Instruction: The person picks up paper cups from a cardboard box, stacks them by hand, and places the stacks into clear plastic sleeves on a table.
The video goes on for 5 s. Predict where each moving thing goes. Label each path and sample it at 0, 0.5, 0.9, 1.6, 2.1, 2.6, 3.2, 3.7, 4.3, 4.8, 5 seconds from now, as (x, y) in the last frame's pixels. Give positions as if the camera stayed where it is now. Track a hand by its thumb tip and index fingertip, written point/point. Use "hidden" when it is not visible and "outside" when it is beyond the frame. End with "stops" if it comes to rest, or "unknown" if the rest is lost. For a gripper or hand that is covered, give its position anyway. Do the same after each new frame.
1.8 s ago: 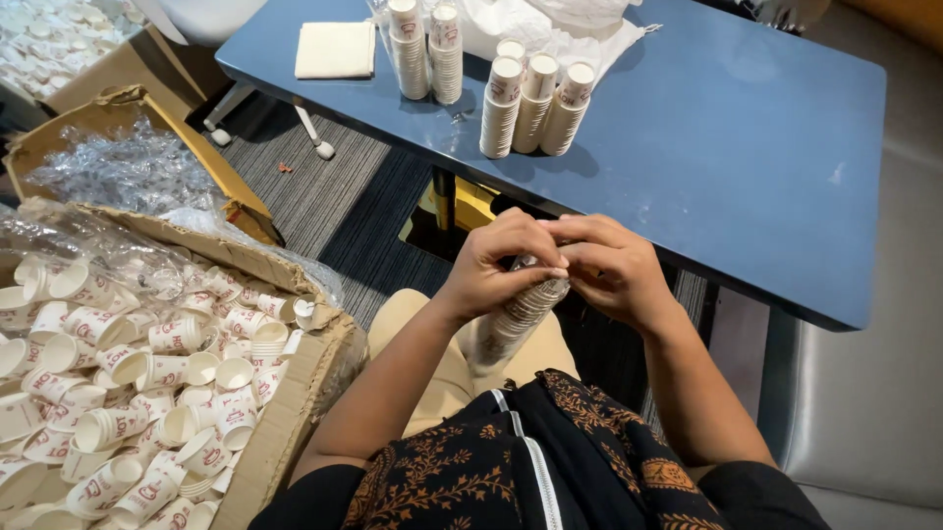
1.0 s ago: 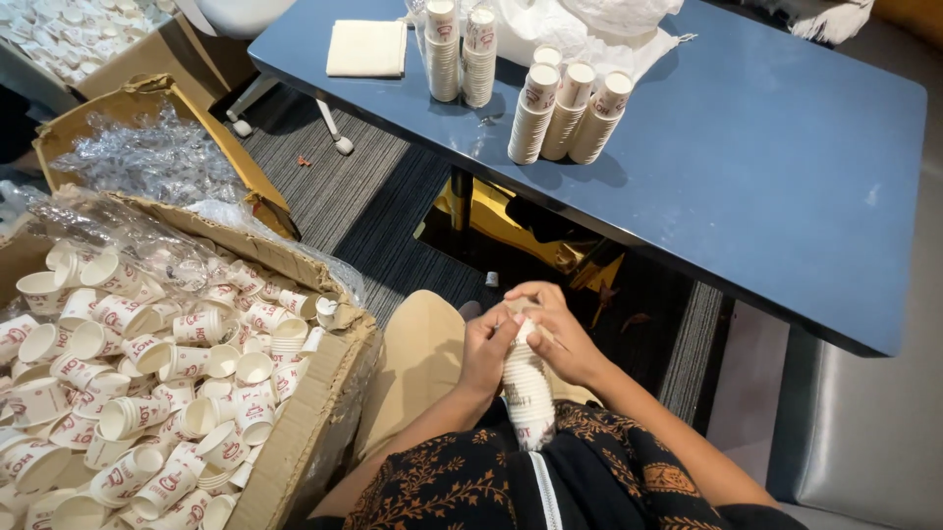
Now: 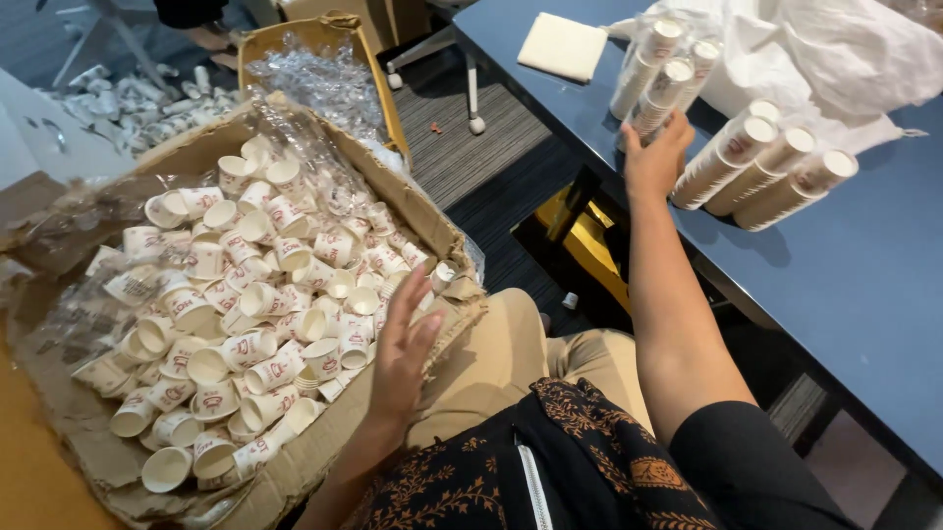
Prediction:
plastic-wrapped stack of paper cups: (659, 100) (629, 74) stops
stack of paper cups: (793, 191) (793, 191) (793, 191) (793, 191) (793, 191) (793, 191) (793, 191) (774, 153) (806, 183) (816, 190) (819, 190)
clear plastic sleeve: hidden (79, 326) (77, 293) (581, 279) (759, 358) (694, 324) (771, 127) (795, 93) (825, 107) (853, 112) (821, 107)
left hand: (435, 315)/(419, 267) (206, 354)/(158, 334) (157, 265)/(133, 257) (578, 285)/(569, 265) (566, 361)/(622, 315) (625, 284)/(625, 281) (702, 161)/(695, 161) (705, 172)/(701, 177) (729, 175)/(724, 186) (740, 173)/(735, 186) (740, 179)/(738, 190)
right hand: (622, 129)/(667, 113) (579, 230)/(599, 226) (506, 318)/(510, 293) (601, 290)/(589, 273) (689, 287)/(690, 261) (665, 286)/(657, 264) (748, 117)/(751, 95) (752, 161)/(758, 139) (796, 177)/(796, 171) (792, 206)/(792, 196) (803, 203)/(786, 196)

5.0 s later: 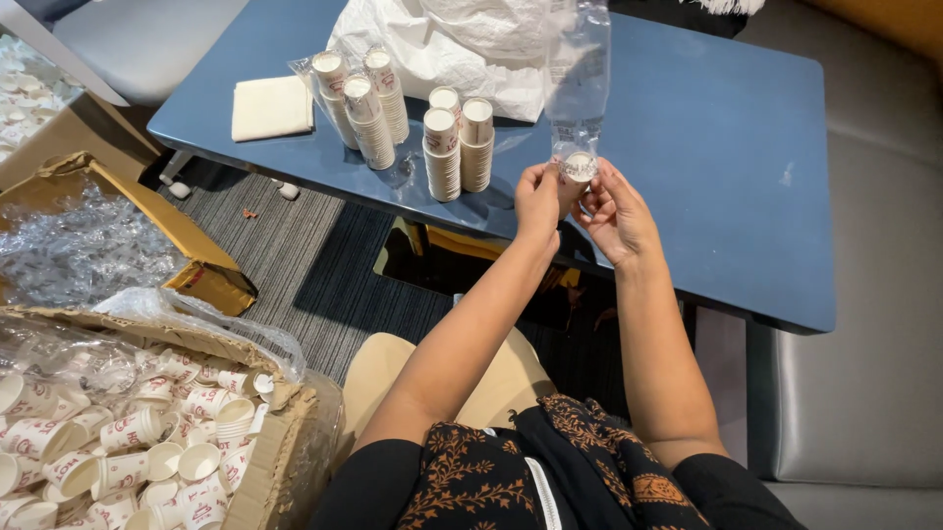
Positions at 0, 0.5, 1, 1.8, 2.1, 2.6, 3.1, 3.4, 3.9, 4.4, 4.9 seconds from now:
stack of paper cups: (573, 183) (580, 176) (583, 176) (583, 174) (581, 173) (587, 182) (596, 187) (582, 187) (609, 199) (635, 185) (650, 208)
clear plastic sleeve: (579, 81) (585, 77) (602, 84) (601, 96) (593, 133) (620, 121) (605, 161) (588, 168) (599, 172) (634, 176) (642, 210)
left hand: (554, 160)/(558, 168) (559, 171)/(549, 145) (602, 192)/(572, 148) (590, 189)/(573, 153) (584, 192)/(566, 154) (584, 206)/(566, 174) (571, 229)/(556, 174) (593, 218)/(561, 183) (624, 228)/(622, 220) (642, 248)/(642, 240) (631, 200)/(613, 211)
right hand: (605, 166)/(593, 163) (623, 165)/(623, 158) (617, 170)/(616, 159) (618, 172)/(633, 159) (602, 177)/(604, 167) (611, 188)/(621, 166) (562, 212)/(588, 192) (564, 224)/(589, 198) (620, 228)/(640, 229) (636, 218)/(648, 217) (658, 195)/(674, 201)

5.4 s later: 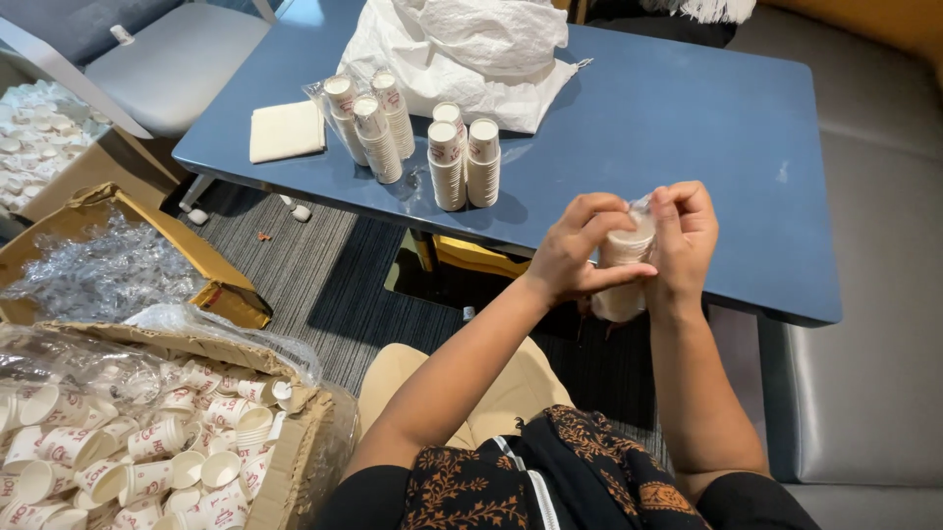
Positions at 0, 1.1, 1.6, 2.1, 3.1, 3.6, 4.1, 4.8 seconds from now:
stack of paper cups: (625, 265) (375, 220) (404, 152) (392, 157) stops
clear plastic sleeve: (625, 262) (364, 222) (397, 152) (394, 163) stops
clear plastic sleeve: hidden hidden hidden hidden outside outside (442, 290) (480, 213)
left hand: (650, 264)/(622, 229) (384, 233)/(413, 223) (375, 270)/(386, 256) (215, 511)/(166, 483) outside outside (388, 413)/(382, 395) (479, 256)/(481, 246)
right hand: (666, 192)/(666, 204) (402, 242)/(423, 224) (418, 182)/(451, 162) (421, 184)/(475, 153) outside/(304, 525) (318, 518)/(304, 492) (433, 363)/(414, 350) (524, 260)/(515, 235)

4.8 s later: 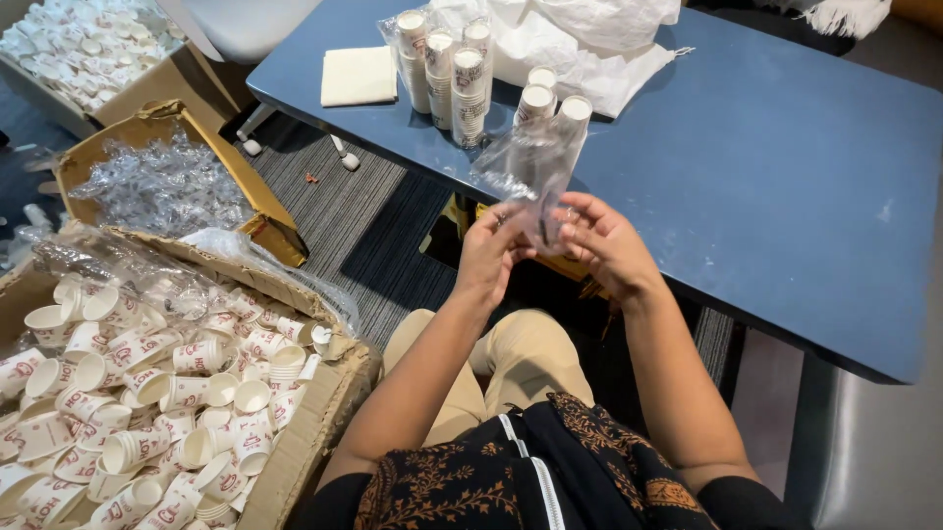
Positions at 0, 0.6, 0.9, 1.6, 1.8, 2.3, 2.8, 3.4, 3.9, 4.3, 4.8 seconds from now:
stack of paper cups: (566, 140) (566, 140) (574, 151) (603, 190) (608, 207) (586, 210) (651, 296) (584, 304) (595, 264) (558, 246) (528, 220)
clear plastic sleeve: (530, 174) (576, 82) (561, 156) (658, 145) (673, 191) (587, 201) (656, 301) (587, 306) (600, 264) (560, 243) (528, 217)
left hand: (522, 216)/(525, 208) (550, 148)/(553, 146) (549, 159)/(550, 152) (577, 194)/(575, 205) (582, 214)/(577, 224) (558, 227)/(555, 231) (579, 244)/(577, 242) (552, 251)/(555, 247) (523, 272)/(553, 267) (513, 286)/(508, 266) (497, 280)/(504, 260)
right hand: (567, 226)/(561, 201) (573, 108)/(572, 91) (606, 112)/(605, 103) (614, 189)/(618, 181) (614, 223)/(620, 193) (595, 216)/(588, 199) (592, 244)/(590, 228) (534, 289)/(560, 229) (532, 271)/(556, 241) (509, 283)/(515, 251) (505, 263)/(485, 248)

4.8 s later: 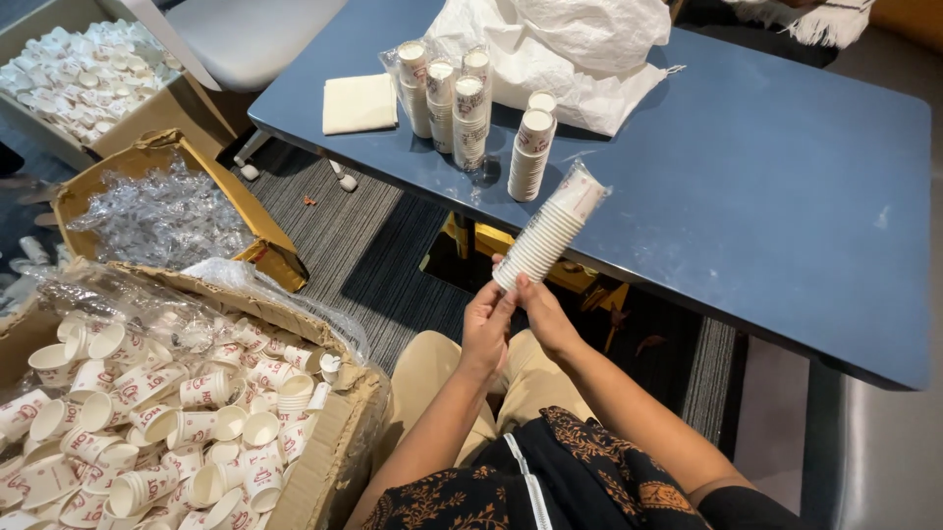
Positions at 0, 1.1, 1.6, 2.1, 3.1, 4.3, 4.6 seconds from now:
stack of paper cups: (550, 231) (495, 171) (509, 144) (536, 133) stops
clear plastic sleeve: (551, 228) (495, 171) (509, 144) (536, 133) stops
clear plastic sleeve: hidden hidden hidden hidden (108, 469) (414, 298) (467, 296)
left hand: (513, 293)/(519, 273) (407, 365)/(358, 332) outside outside (148, 511)/(124, 529) (353, 388)/(340, 375) (405, 362)/(387, 336)
right hand: (521, 275)/(499, 261) (481, 199)/(514, 161) (483, 188)/(544, 138) (324, 479)/(300, 444) (300, 468)/(293, 444) (408, 314)/(359, 352) (419, 353)/(400, 344)

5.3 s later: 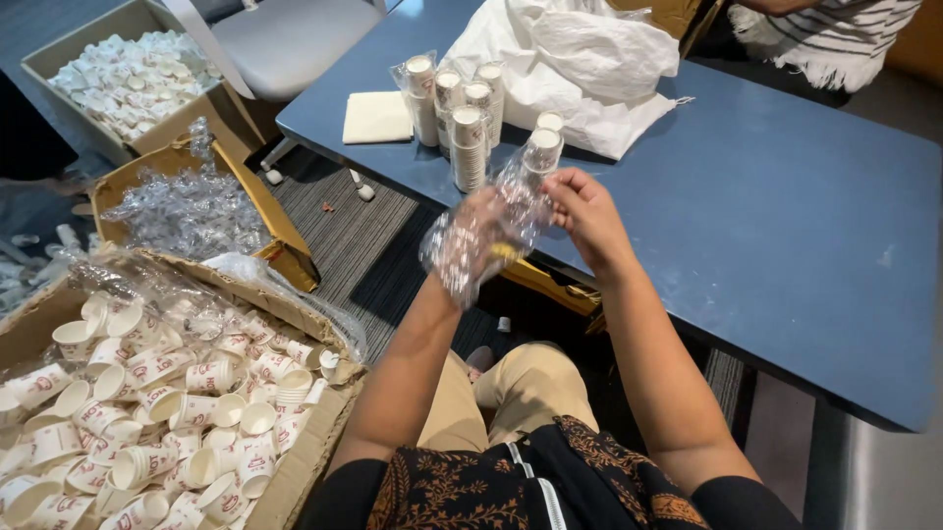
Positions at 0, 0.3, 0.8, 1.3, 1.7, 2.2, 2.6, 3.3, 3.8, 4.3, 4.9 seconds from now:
stack of paper cups: (533, 169) (533, 169) (551, 155) (550, 154) (559, 161) (560, 172) (567, 188) (522, 308) (495, 362) (472, 338) (468, 364)
clear plastic sleeve: (483, 233) (537, 104) (556, 108) (571, 107) (576, 129) (582, 141) (570, 182) (545, 312) (520, 347) (493, 325) (488, 355)
left hand: (510, 196)/(515, 193) (533, 133)/(543, 138) (535, 136)/(538, 153) (532, 148)/(540, 157) (541, 159)/(544, 173) (537, 172)/(540, 176) (535, 187)/(529, 191) (471, 220)/(460, 218) (477, 258)/(479, 250) (478, 284)/(475, 254) (482, 294)/(473, 284)
right hand: (551, 188)/(547, 186) (578, 134)/(575, 137) (574, 146)/(569, 149) (575, 162)/(564, 164) (584, 169)/(572, 171) (571, 180)/(563, 184) (581, 184)/(578, 190) (547, 215)/(553, 213) (488, 234)/(494, 232) (492, 255)/(498, 246) (477, 304)/(476, 264)

